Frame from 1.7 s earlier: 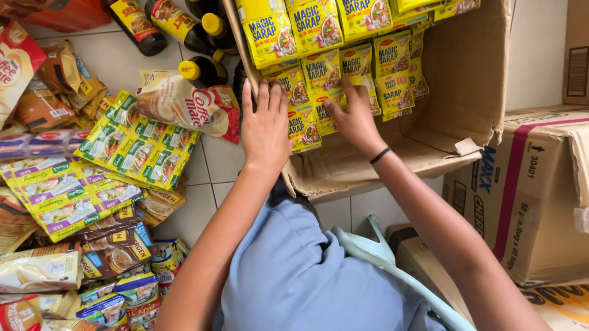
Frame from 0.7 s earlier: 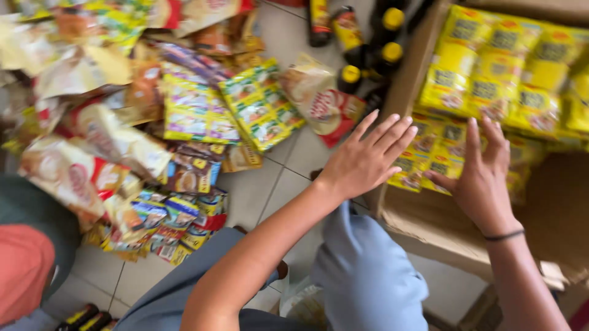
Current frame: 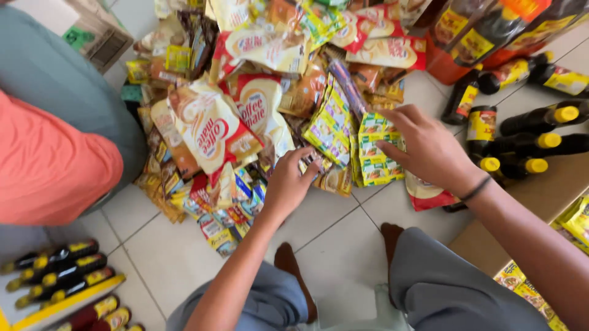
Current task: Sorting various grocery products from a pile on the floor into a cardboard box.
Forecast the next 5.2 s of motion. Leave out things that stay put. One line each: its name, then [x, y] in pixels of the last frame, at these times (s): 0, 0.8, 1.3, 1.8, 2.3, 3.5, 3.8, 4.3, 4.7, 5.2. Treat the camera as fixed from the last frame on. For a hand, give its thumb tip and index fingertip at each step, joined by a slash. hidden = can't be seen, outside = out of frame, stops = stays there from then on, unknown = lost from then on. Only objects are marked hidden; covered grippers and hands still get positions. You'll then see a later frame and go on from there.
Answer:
yellow and purple Knorr sachet sheet: [331, 127] [317, 126] [320, 129] [307, 147] [297, 176] [303, 185] [305, 182] [310, 182] [306, 183] [311, 193]
left hand: [319, 163]/[311, 152] [275, 164]/[269, 158] [272, 164]/[266, 157] [311, 163]/[297, 135] [293, 173]/[294, 163] [287, 189]/[286, 167] [285, 189]/[284, 165] [266, 166]/[290, 145] [263, 180]/[268, 172] [274, 191]/[270, 183]
right hand: [380, 143]/[385, 108] [333, 128]/[332, 127] [313, 136]/[307, 135] [313, 144]/[315, 122] [347, 153]/[329, 159] [335, 190]/[326, 177] [336, 193]/[323, 179] [319, 192]/[311, 182] [321, 196]/[314, 188] [324, 202]/[319, 197]

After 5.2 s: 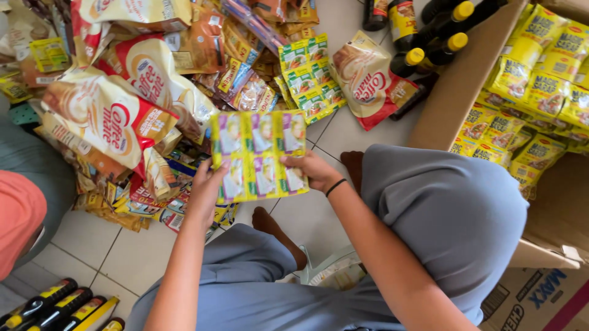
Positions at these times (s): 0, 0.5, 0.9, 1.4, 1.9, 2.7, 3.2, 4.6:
yellow and purple Knorr sachet sheet: [260, 155] [296, 78] [286, 70] stops
large Coffee-mate pouch: [109, 120] [109, 120] [109, 120] [109, 120] [109, 120] [109, 120] [121, 115] [147, 152]
left hand: [225, 165]/[220, 158] [277, 203]/[266, 177] [272, 195]/[256, 168] [277, 191]/[261, 166] [281, 188]/[264, 160] [215, 188]/[202, 190] [121, 134]/[99, 145] [90, 149]/[97, 135]
right hand: [283, 160]/[277, 156] [304, 95]/[296, 89] [287, 97]/[286, 105] [293, 138]/[290, 141] [271, 155]/[261, 154] [285, 170]/[284, 169] [297, 178]/[293, 180] [201, 139]/[200, 137]

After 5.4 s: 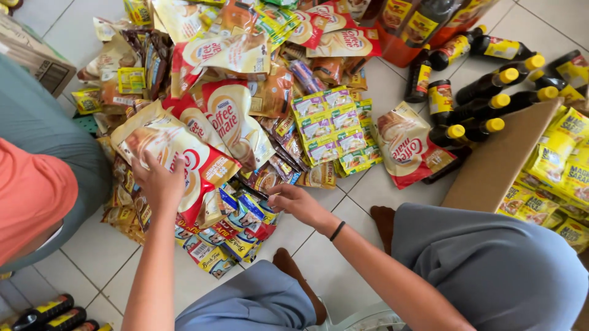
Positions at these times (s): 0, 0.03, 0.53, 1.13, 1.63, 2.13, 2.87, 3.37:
left hand: [181, 158]/[142, 151] [186, 159]/[148, 151] [229, 188]/[204, 160] [222, 176]/[195, 146] [232, 183]/[195, 145] [226, 199]/[191, 144] [258, 184]/[225, 138] [268, 167]/[258, 128]
right hand: [275, 198]/[269, 194] [274, 198]/[269, 195] [282, 210]/[275, 203] [368, 230]/[355, 205] [367, 250]/[357, 229] [372, 248]/[366, 224] [375, 245]/[357, 210] [375, 243]/[356, 208]

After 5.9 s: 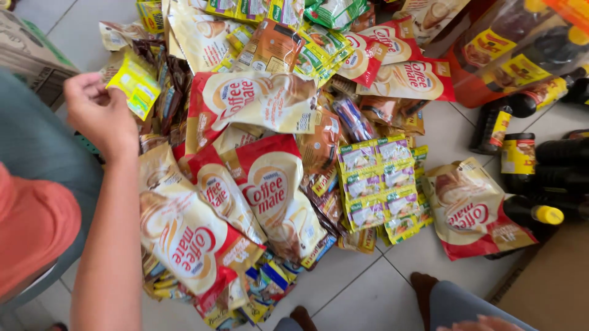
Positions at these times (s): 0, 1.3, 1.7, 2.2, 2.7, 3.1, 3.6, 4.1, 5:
short yellow Magic Sarap sachet strip: [134, 85] [413, 280] [433, 286] [422, 292] [412, 316] outside outside [555, 324] [559, 320]
left hand: [114, 92]/[94, 82] outside/[372, 309] [366, 309]/[339, 260] outside/[397, 320] outside/[386, 300] outside outside [435, 314]/[427, 298] [354, 328]/[353, 308]
right hand: outside/[413, 327] [447, 278]/[423, 263] [470, 285]/[435, 271] [458, 283]/[435, 251] [434, 329]/[416, 291] outside/[470, 328] outside [572, 328]/[561, 321] outside/[563, 319]

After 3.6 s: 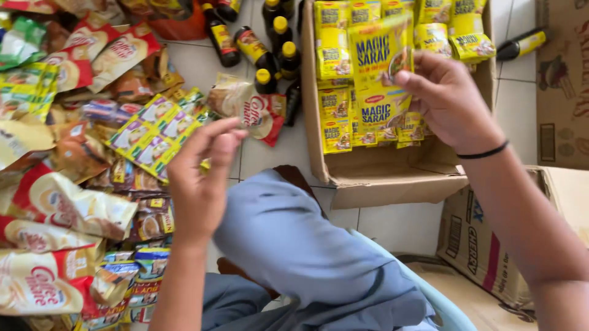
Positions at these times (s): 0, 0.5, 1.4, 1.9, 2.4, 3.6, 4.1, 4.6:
short yellow Magic Sarap sachet strip: [382, 74] [330, 120] [322, 116] [322, 116] [322, 116] [322, 116] [322, 116] hidden
left hand: [234, 138]/[240, 123] [187, 184]/[191, 178] [186, 234]/[186, 223] [191, 250]/[187, 238] [192, 244]/[194, 237] [192, 245]/[188, 236] [171, 252]/[175, 250] [105, 296]/[103, 295]
right hand: [395, 79]/[386, 70] [335, 114]/[336, 114] [322, 145]/[320, 113] [316, 149]/[315, 110] [315, 148]/[314, 109] [320, 148]/[314, 114] [323, 142]/[318, 109] [159, 193]/[144, 184]

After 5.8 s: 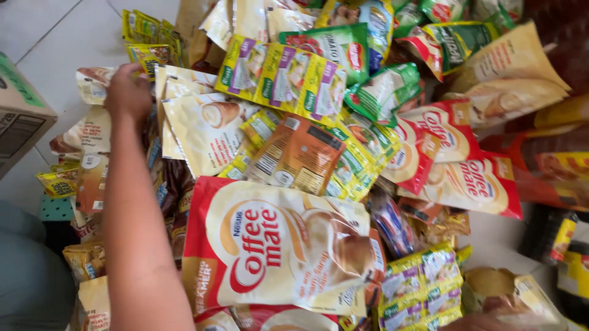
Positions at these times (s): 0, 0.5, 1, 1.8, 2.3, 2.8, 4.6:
long yellow Magic Sarap sachet strip: [149, 53] [164, 64] [165, 42] [158, 313] outside outside outside
left hand: [143, 74]/[141, 68] [169, 82]/[156, 72] [149, 64]/[151, 56] outside outside outside outside

